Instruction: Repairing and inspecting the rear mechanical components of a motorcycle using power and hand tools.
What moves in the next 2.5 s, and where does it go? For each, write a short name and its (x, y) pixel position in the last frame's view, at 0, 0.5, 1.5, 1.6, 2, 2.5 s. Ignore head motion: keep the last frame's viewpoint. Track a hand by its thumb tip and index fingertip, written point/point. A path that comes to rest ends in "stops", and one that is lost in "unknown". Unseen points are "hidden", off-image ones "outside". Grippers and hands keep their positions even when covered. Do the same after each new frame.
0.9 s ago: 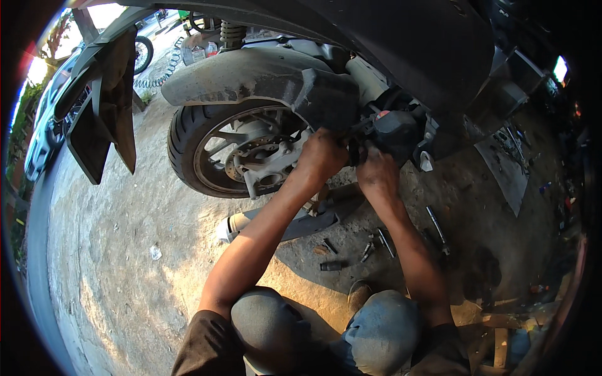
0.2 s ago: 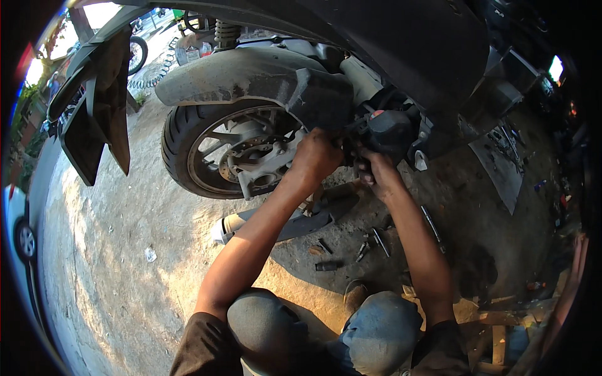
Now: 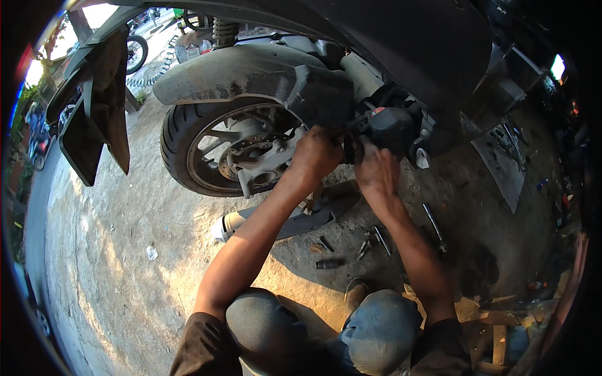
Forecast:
right hand: (354, 150)/(360, 143) (357, 148)/(356, 152) (360, 151)/(356, 155) (357, 152)/(362, 147) (359, 142)/(354, 152) (361, 143)/(356, 150)

